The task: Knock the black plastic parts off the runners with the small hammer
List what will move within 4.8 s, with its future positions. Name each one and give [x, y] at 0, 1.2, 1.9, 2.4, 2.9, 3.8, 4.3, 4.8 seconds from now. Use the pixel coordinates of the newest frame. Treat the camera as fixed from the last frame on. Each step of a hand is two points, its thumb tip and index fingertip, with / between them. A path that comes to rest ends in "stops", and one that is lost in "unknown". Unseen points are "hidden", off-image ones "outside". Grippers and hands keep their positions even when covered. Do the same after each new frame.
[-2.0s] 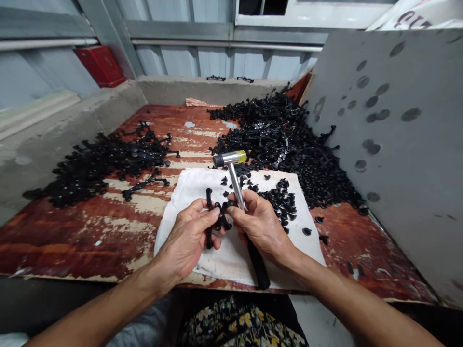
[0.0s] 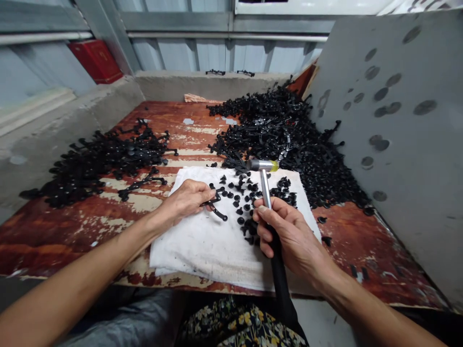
small hammer with yellow and black head: [268, 207] [256, 201] [260, 189] [250, 193] [282, 205] [278, 207] [258, 202] [253, 202]
black plastic runner: [213, 203] [213, 204] [212, 203] [213, 202] [208, 190] [209, 191] [213, 190] [212, 190]
left hand: [220, 195]/[212, 202] [219, 194]/[208, 201] [218, 194]/[207, 200] [215, 193]/[210, 199] [217, 187]/[210, 186] stops
right hand: [256, 206]/[258, 206] [265, 214]/[246, 188] [268, 209]/[249, 174] [264, 209]/[244, 183] [281, 209]/[275, 188] [279, 213]/[272, 190] [273, 214]/[253, 190] [275, 217]/[252, 189]

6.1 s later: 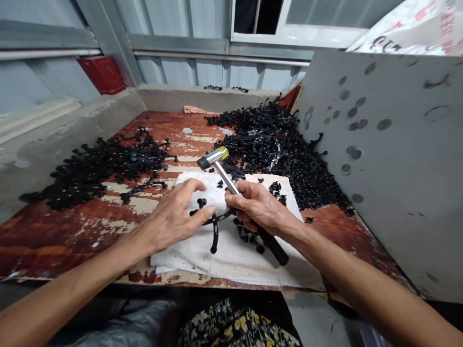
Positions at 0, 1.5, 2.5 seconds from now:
small hammer with yellow and black head: [236, 193] [273, 195] [253, 183]
black plastic runner: [214, 220] [208, 191] [207, 191]
left hand: [209, 206]/[202, 195] [219, 185]/[217, 189] [219, 186]/[214, 190]
right hand: [224, 197]/[231, 199] [262, 192]/[266, 201] [262, 196]/[245, 173]

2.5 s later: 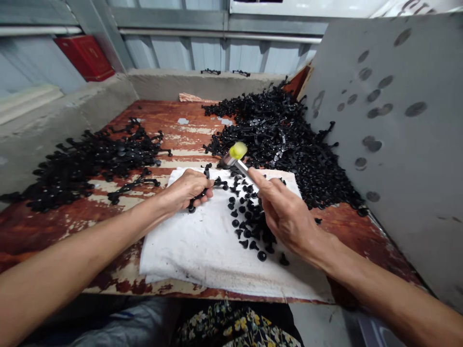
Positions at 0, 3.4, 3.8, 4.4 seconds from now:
small hammer with yellow and black head: [254, 181] [350, 237] [356, 240] [347, 237]
bunch of small black plastic pins: [252, 214] [252, 214] [252, 214] [264, 209]
right hand: [264, 196]/[245, 169] [353, 228]/[352, 219] [360, 224]/[359, 220] [352, 224]/[343, 213]

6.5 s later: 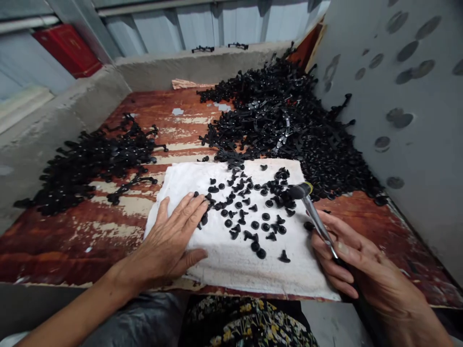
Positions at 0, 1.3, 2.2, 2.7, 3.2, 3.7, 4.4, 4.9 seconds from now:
left hand: [204, 248]/[206, 203] [191, 254]/[193, 216] [171, 212]/[167, 193] [211, 226]/[216, 206] [220, 242]/[220, 213] [219, 221]/[224, 204] [192, 205]/[200, 192] [187, 194]/[194, 179]
right hand: [336, 242]/[311, 216] [331, 239]/[311, 217] [325, 238]/[309, 217] [333, 241]/[313, 217] [335, 240]/[312, 216] [334, 242]/[310, 216] [332, 241]/[310, 217] [330, 237]/[310, 217]

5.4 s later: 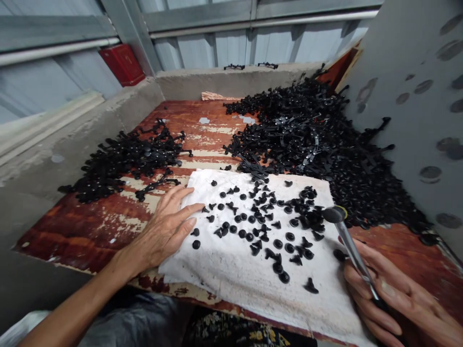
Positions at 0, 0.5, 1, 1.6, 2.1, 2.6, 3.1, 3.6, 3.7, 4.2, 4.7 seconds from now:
small hammer with yellow and black head: [365, 275] [365, 277] [367, 278] [364, 274] [369, 272] [371, 268] [401, 282] [332, 339] [314, 339] outside outside
black plastic runner: hidden hidden hidden hidden hidden [255, 150] [251, 158] [269, 295] [253, 298] outside [183, 326]
left hand: [190, 217]/[202, 206] [186, 218]/[197, 202] [200, 245]/[211, 225] [217, 227]/[234, 215] [262, 168]/[265, 166] [252, 157]/[255, 159] [259, 162]/[255, 155] [265, 297]/[260, 263] [252, 298]/[241, 261] [230, 344]/outside [196, 321]/[186, 330]
right hand: [379, 272]/[346, 244] [376, 271]/[346, 244] [372, 275]/[343, 245] [377, 278]/[345, 245] [380, 276]/[341, 241] [391, 278]/[347, 243] [397, 288]/[364, 269] [305, 319]/[298, 305] [288, 328]/[288, 312] outside/[263, 335] outside/[195, 339]

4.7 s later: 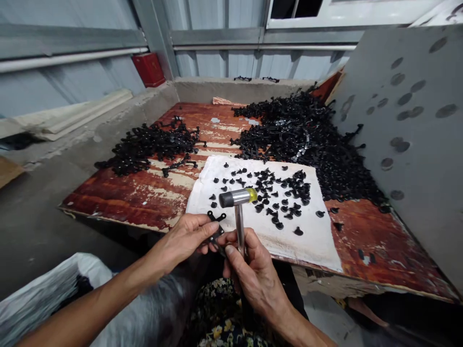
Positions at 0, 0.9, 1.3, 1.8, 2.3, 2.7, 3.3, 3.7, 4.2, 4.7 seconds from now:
small hammer with yellow and black head: [241, 249] [260, 241] [260, 242] [259, 241] [259, 241] [259, 240] [254, 235] [233, 204] [241, 202] [236, 206]
black plastic runner: [216, 231] [202, 215] [202, 215] [201, 215] [199, 214] [200, 216] [198, 213] stops
left hand: [227, 223]/[215, 241] [213, 203]/[201, 217] [213, 202]/[201, 217] [213, 203]/[202, 216] [211, 203]/[201, 216] [213, 204]/[201, 217] [211, 207]/[197, 213] stops
right hand: [227, 242]/[223, 242] [246, 232]/[247, 235] [247, 232]/[247, 235] [246, 231]/[246, 235] [246, 233]/[247, 235] [245, 233]/[245, 236] [250, 233]/[242, 222] [248, 221]/[226, 194] [254, 223]/[233, 190] [255, 227]/[231, 195]

